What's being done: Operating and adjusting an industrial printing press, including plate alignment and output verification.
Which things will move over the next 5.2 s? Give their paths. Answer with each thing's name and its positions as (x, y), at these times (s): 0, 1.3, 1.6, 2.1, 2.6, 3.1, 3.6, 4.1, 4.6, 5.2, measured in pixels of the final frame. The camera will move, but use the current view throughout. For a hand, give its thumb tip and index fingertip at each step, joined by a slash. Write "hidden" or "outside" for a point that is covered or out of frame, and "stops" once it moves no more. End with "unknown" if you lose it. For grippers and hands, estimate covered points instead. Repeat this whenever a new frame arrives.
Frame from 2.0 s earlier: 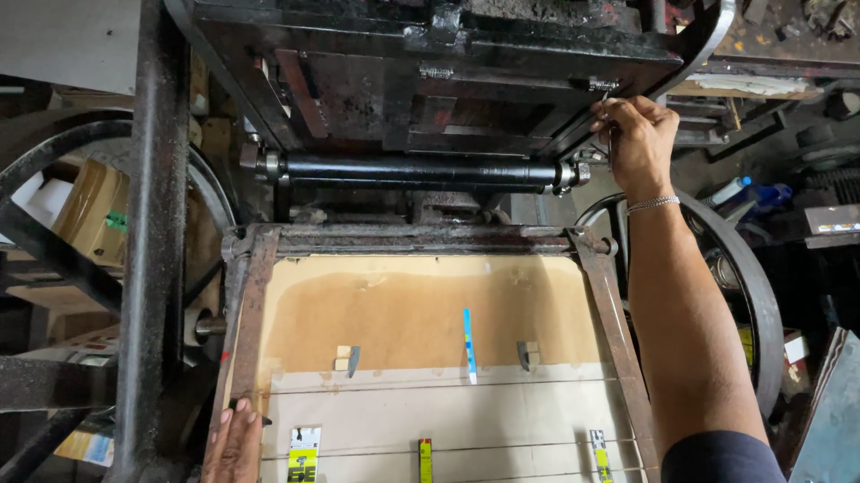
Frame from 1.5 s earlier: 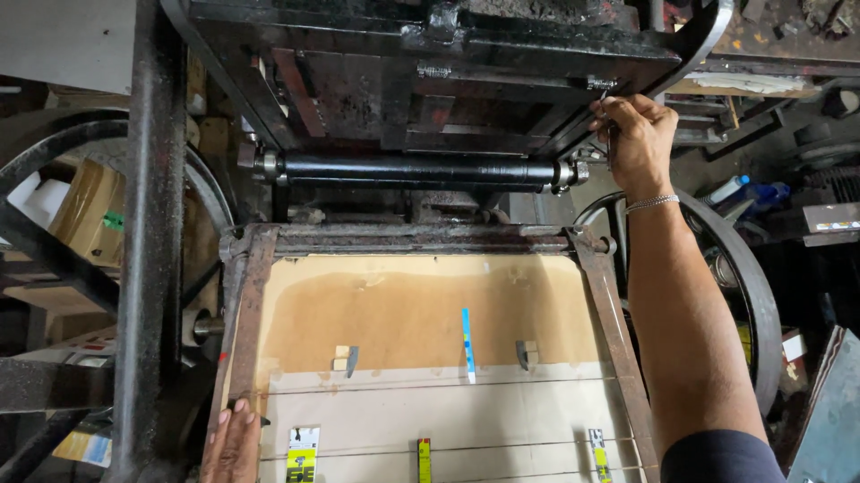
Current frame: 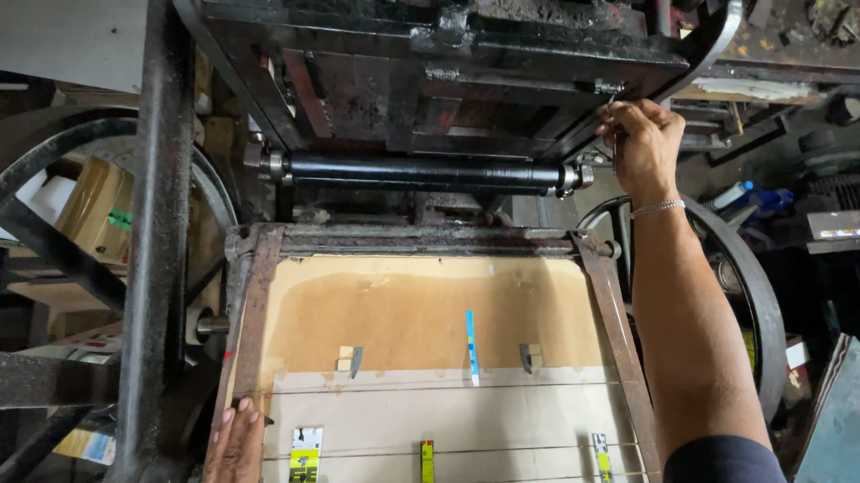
metal frisket frame with strings and tabs: (435, 386) (435, 386) (434, 385) (435, 385) (436, 386) (436, 386) (431, 382) (403, 378) (415, 381) (425, 383)
left hand: (257, 449)/(253, 417) (259, 453)/(252, 417) (258, 454)/(253, 415) (262, 458)/(253, 417) (261, 458)/(255, 417) (257, 456)/(255, 419) (248, 445)/(247, 415) (221, 446)/(219, 411) (287, 482)/(233, 413) outside/(236, 415)

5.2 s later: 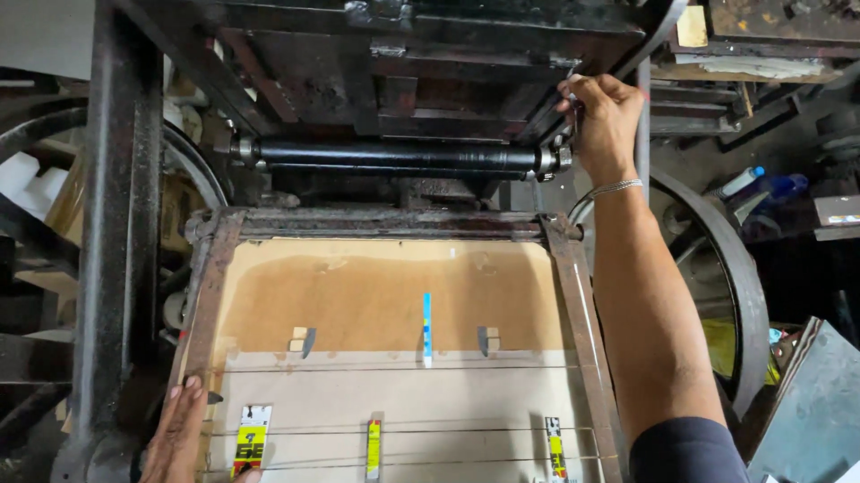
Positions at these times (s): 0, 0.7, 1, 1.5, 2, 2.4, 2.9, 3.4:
left hand: (251, 466)/(193, 394) (218, 440)/(197, 394) (215, 442)/(197, 394) (254, 456)/(196, 391) (255, 459)/(198, 389) (257, 458)/(198, 388) (255, 458)/(198, 387) (222, 437)/(201, 394)

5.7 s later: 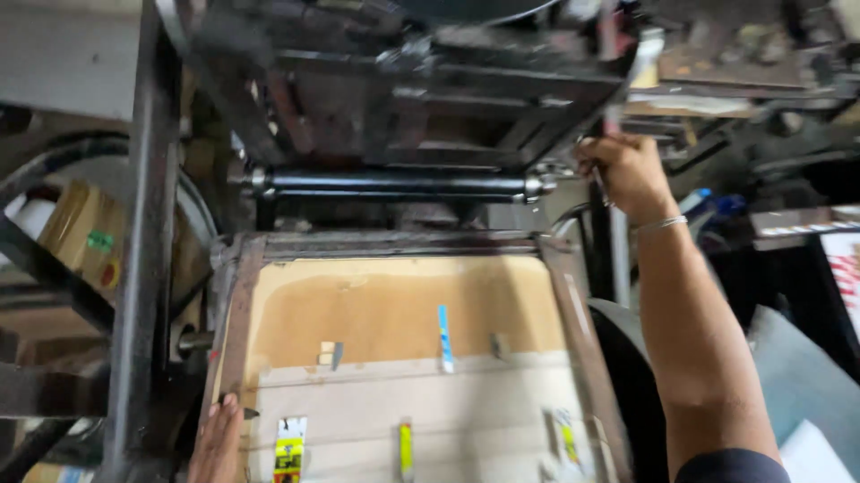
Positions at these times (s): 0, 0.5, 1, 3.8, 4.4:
thin metal tweezers: (598, 177) outside hidden hidden hidden
metal frisket frame with strings and tabs: (410, 376) (379, 405) (342, 441) (411, 130) (411, 130)
large black spoked flywheel with handle: (91, 306) hidden hidden hidden (10, 321)
right hand: (591, 145)/(582, 149) outside outside outside outside

